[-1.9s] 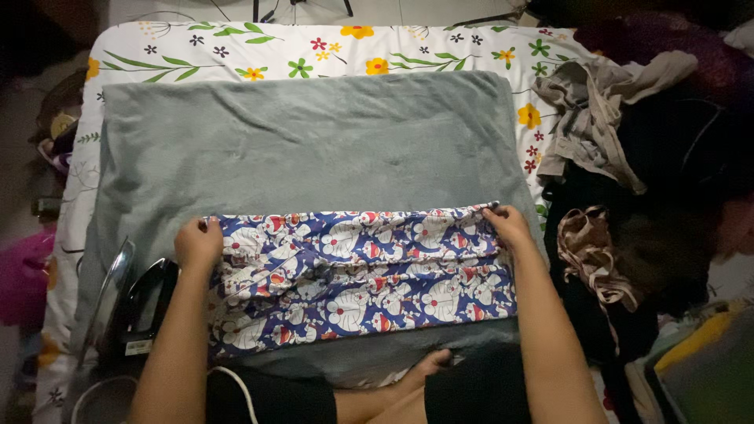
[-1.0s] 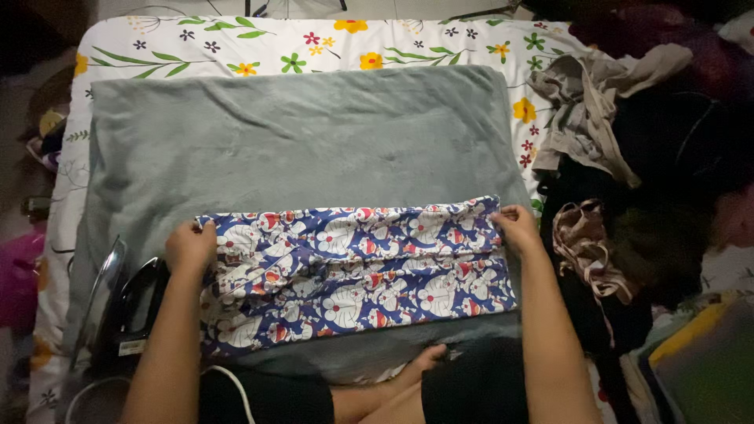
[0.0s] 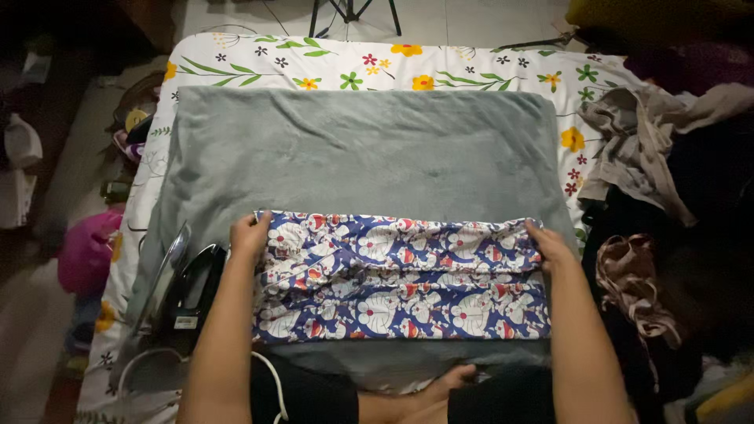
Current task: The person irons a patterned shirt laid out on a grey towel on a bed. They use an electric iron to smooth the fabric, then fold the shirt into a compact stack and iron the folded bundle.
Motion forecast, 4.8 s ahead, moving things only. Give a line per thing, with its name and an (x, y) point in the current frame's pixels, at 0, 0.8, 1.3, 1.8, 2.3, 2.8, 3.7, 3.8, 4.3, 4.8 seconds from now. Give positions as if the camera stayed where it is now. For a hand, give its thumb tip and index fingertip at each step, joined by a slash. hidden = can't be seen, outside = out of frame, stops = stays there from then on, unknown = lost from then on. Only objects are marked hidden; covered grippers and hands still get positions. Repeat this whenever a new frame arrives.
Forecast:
blue cartoon-patterned shirt: (398, 279) (394, 269) (382, 269) stops
left hand: (269, 214)/(262, 224) (331, 261)/(324, 236) (340, 253)/(328, 243) (407, 257)/(391, 205) (411, 254)/(406, 211) (422, 256)/(424, 221) (422, 256)/(425, 221) (420, 255)/(423, 222) (428, 255)/(433, 246) (432, 222)/(427, 219)
right hand: (527, 220)/(521, 228) (535, 223)/(547, 214) (508, 222)/(523, 200) (442, 233)/(446, 209) (479, 235)/(492, 208) (504, 247)/(510, 228) (497, 249)/(497, 233) (498, 249)/(500, 232) (496, 258)/(492, 230) (506, 240)/(498, 225)

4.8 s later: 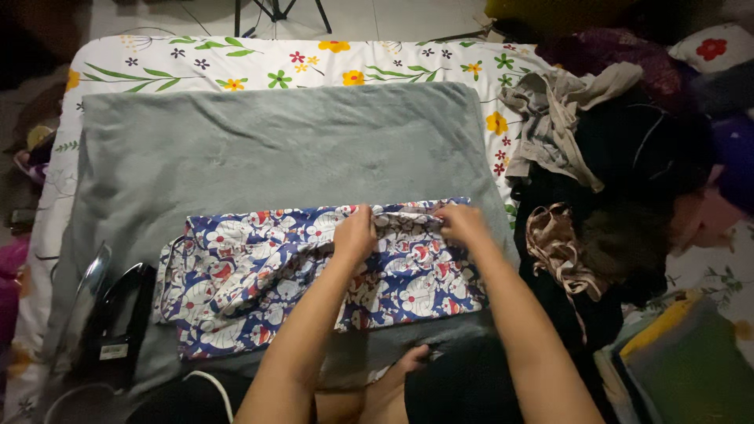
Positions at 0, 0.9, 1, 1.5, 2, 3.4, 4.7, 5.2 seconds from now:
blue cartoon-patterned shirt: (326, 273) (322, 272) (322, 273) (326, 271) (328, 269) (334, 291) stops
left hand: (372, 219)/(367, 216) (369, 231)/(368, 227) (368, 232)/(368, 229) (363, 253)/(367, 243) (352, 220)/(350, 205) (421, 243)/(429, 252) (443, 267)/(434, 274) (420, 261)/(419, 260)
right hand: (444, 228)/(436, 215) (437, 227)/(435, 215) (441, 226)/(438, 213) (443, 232)/(434, 221) (444, 210)/(441, 190) (459, 266)/(457, 257) (444, 266)/(446, 256) (443, 267)/(448, 264)

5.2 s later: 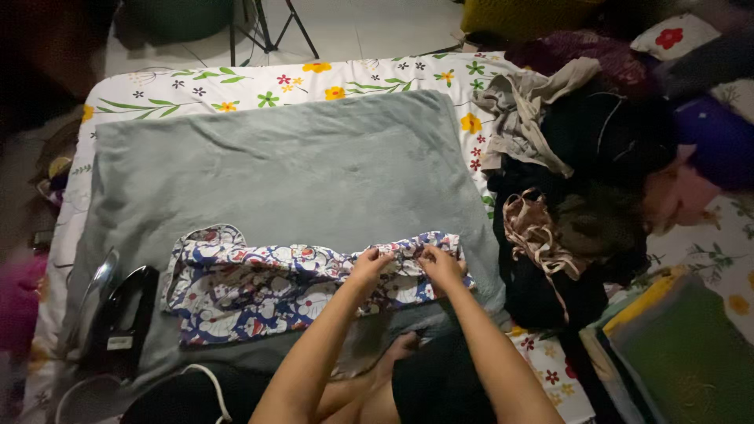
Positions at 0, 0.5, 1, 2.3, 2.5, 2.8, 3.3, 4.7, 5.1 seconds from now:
blue cartoon-patterned shirt: (312, 286) (317, 279) (319, 279) (319, 279) (319, 279) (319, 279) (319, 279) (311, 280) (328, 281)
small crumpled greenish paper: hidden (373, 260) (364, 312) (252, 411) (196, 423) (156, 405) (155, 238) (89, 200) (89, 200)
left hand: (393, 255)/(394, 255) (367, 262)/(368, 243) (356, 313)/(349, 278) (237, 423)/(245, 402) outside/(196, 423) (145, 419)/(143, 414) (65, 325)/(61, 324) (217, 280)/(200, 251) (207, 259)/(212, 244)
right hand: (419, 260)/(424, 258) (421, 260)/(426, 256) (377, 318)/(372, 307) (261, 403)/(260, 395) outside/(200, 418) (164, 410)/(166, 401) (155, 243)/(156, 233) (432, 255)/(448, 235) (434, 233)/(438, 228)

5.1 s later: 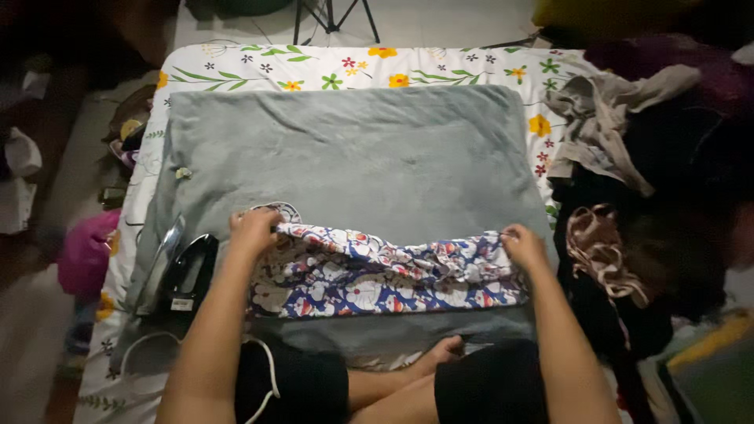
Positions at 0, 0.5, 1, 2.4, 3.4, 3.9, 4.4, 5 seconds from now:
blue cartoon-patterned shirt: (386, 271) (373, 262) (372, 247) (391, 248) (356, 247) (361, 251) (362, 251) (384, 244)
left hand: (275, 235)/(281, 221) (286, 206)/(277, 181) (284, 195)/(280, 186) (279, 196)/(269, 189) (335, 221)/(329, 194) (365, 260)/(362, 233) (361, 275)/(354, 248) (307, 235)/(295, 210)
right hand: (499, 236)/(503, 230) (490, 246)/(490, 214) (499, 194)/(509, 190) (308, 264)/(303, 250) (494, 213)/(503, 193) (498, 251)/(511, 251) (511, 252)/(525, 243) (402, 236)/(412, 211)

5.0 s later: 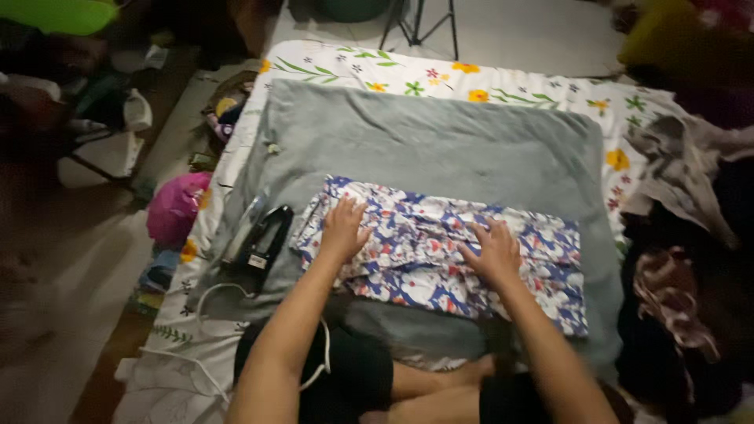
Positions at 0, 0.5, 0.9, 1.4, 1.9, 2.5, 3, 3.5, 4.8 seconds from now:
blue cartoon-patterned shirt: (442, 253) (440, 253) (441, 254) (427, 253) (428, 247) (429, 244) (428, 237) stops
black electric iron: (259, 236) (259, 236) (259, 236) (259, 236) (259, 236) (259, 236) (259, 236) (259, 236) (259, 204)
left hand: (371, 231)/(364, 205) (327, 174)/(318, 173) (324, 177)/(319, 173) (416, 222)/(410, 199) (404, 228)/(402, 215) (407, 225)/(400, 228) (435, 233)/(429, 195) (407, 213)/(403, 184) (233, 281)/(211, 269)
right hand: (462, 248)/(475, 227) (468, 227)/(473, 210) (478, 225)/(485, 207) (429, 234)/(430, 212) (446, 235)/(442, 215) (474, 239)/(467, 228) (494, 227)/(509, 211) (519, 230)/(530, 209) (273, 207)/(280, 197)

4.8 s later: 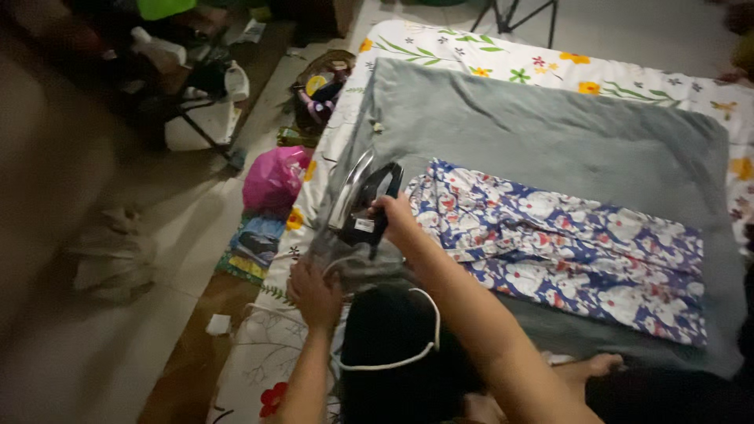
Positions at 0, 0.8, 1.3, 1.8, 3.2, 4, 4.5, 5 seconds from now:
black electric iron: (368, 200) (625, 295) (547, 231) (549, 228) (496, 240) (474, 243) (456, 213) (451, 217)
left hand: (335, 274)/(314, 259) (521, 270)/(512, 252) (502, 266)/(508, 261) (495, 269)/(503, 257) (441, 261)/(428, 260) (441, 266)/(432, 266) (438, 265)/(429, 264) (435, 271)/(426, 270)
right hand: (377, 203)/(383, 194) (628, 279)/(640, 266) (543, 226)/(548, 210) (545, 215)/(550, 205) (493, 217)/(511, 216) (469, 226)/(478, 218) (449, 195)/(465, 196) (441, 200)/(457, 199)

